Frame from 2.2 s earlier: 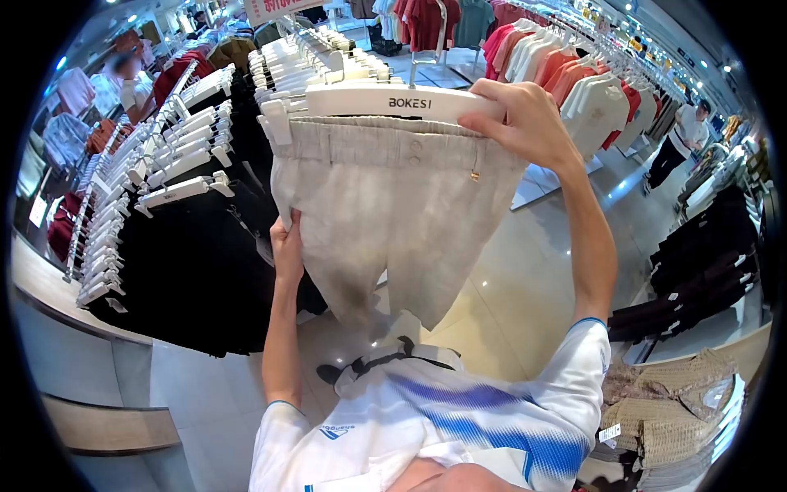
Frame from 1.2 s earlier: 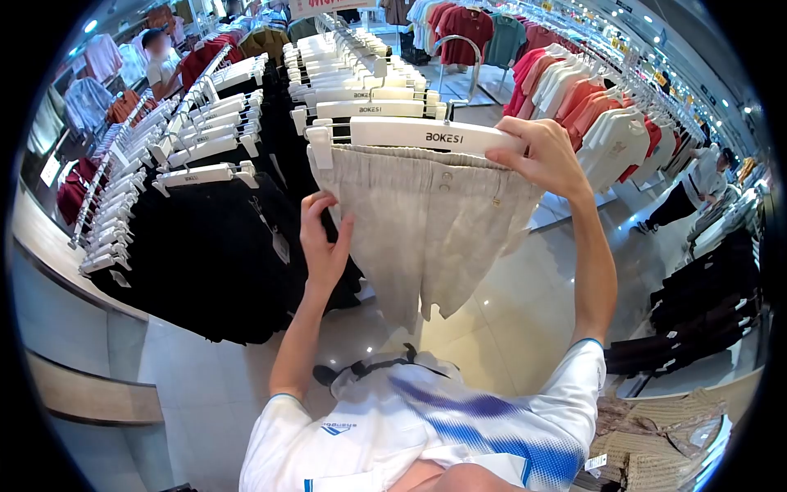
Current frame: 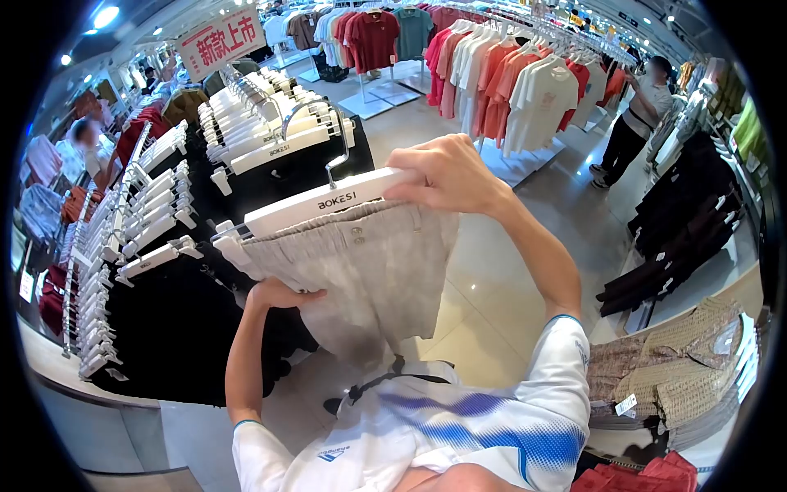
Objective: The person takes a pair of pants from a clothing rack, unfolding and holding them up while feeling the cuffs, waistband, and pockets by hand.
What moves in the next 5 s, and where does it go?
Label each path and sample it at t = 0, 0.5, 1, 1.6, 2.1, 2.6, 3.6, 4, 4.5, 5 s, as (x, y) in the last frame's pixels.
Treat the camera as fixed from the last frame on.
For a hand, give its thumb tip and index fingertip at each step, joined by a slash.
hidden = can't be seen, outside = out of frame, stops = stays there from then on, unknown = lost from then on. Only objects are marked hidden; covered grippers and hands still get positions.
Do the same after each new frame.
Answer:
light beige pants: (369, 277) (370, 265) (372, 259) (371, 261) (371, 261) (363, 254) (313, 242) (309, 237) (317, 237) (318, 238)
white BOKESI clip hanger: (334, 200) (358, 174) (364, 171) (366, 170) (372, 162) (362, 159) (286, 159) stops
left hand: (324, 296)/(317, 276) (319, 279)/(306, 257) (314, 265)/(311, 260) (303, 252)/(304, 244) (293, 254)/(292, 260) (297, 267)/(286, 270) (271, 258)/(263, 261) (266, 259)/(260, 262) (264, 251)/(259, 259) (259, 247)/(254, 258)
right hand: (393, 195)/(402, 171) (414, 178)/(424, 157) (419, 175)/(427, 155) (422, 174)/(429, 154) (426, 167)/(432, 148) (413, 160)/(419, 145) (323, 149)/(325, 133) (341, 144)/(335, 126) (364, 182)/(371, 164) (389, 202)/(384, 202)

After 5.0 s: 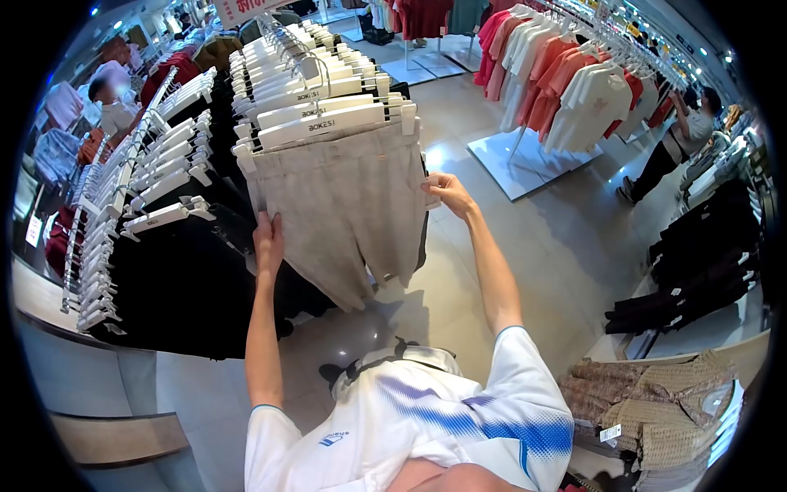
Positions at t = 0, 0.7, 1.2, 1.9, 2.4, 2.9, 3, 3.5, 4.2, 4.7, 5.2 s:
light beige pants: (344, 212) (341, 212) (339, 210) (342, 217) (338, 225) (355, 213) (358, 217) (360, 219) (357, 226) (349, 227) (359, 233)
left hand: (278, 214)/(271, 224) (276, 213)/(270, 220) (282, 213)/(274, 221) (277, 210)/(270, 221) (281, 232)/(267, 220) (367, 292)/(360, 270) (394, 291)/(384, 262) (365, 256)/(383, 258) (349, 269)/(376, 274) (343, 278)/(353, 280) (330, 262)/(344, 267)
right hand: (426, 184)/(421, 182) (438, 168)/(430, 176) (387, 171)/(397, 155) (391, 178)/(406, 178) (399, 223)/(404, 226) (408, 220)/(399, 215) (403, 223)/(395, 220) (405, 273)/(398, 257) (413, 254)/(399, 256) (405, 254)/(389, 244) (434, 239)/(412, 247)

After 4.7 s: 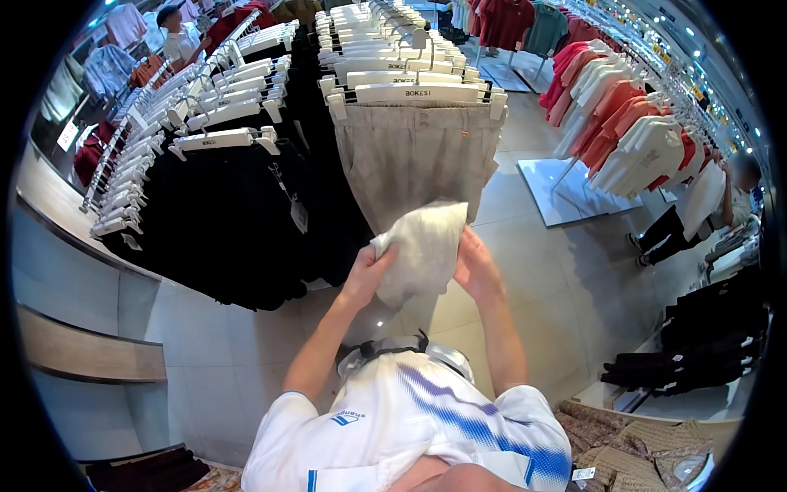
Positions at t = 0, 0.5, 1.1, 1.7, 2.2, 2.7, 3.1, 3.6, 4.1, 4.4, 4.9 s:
light beige pants: (416, 197) (426, 204) (422, 213) (426, 216) (434, 208) (431, 205) (434, 208) (429, 206) (435, 206) (436, 204) (431, 196)
left hand: (396, 245)/(403, 250) (391, 224)/(401, 233) (383, 217)/(394, 224) (394, 251)/(405, 240) (432, 318)/(429, 314) (431, 334)/(430, 329) (423, 247)/(444, 267) (426, 233)/(429, 239) (425, 232)/(432, 244) (432, 270)/(422, 281) (429, 276)/(424, 280)
right hand: (464, 236)/(450, 223) (494, 229)/(471, 231) (458, 268)/(442, 262) (501, 242)/(486, 240) (471, 267)/(479, 248) (474, 279)/(463, 275) (440, 300)/(444, 299) (440, 312)/(445, 313) (459, 267)/(452, 272) (458, 238)/(457, 240) (438, 239)/(440, 245)

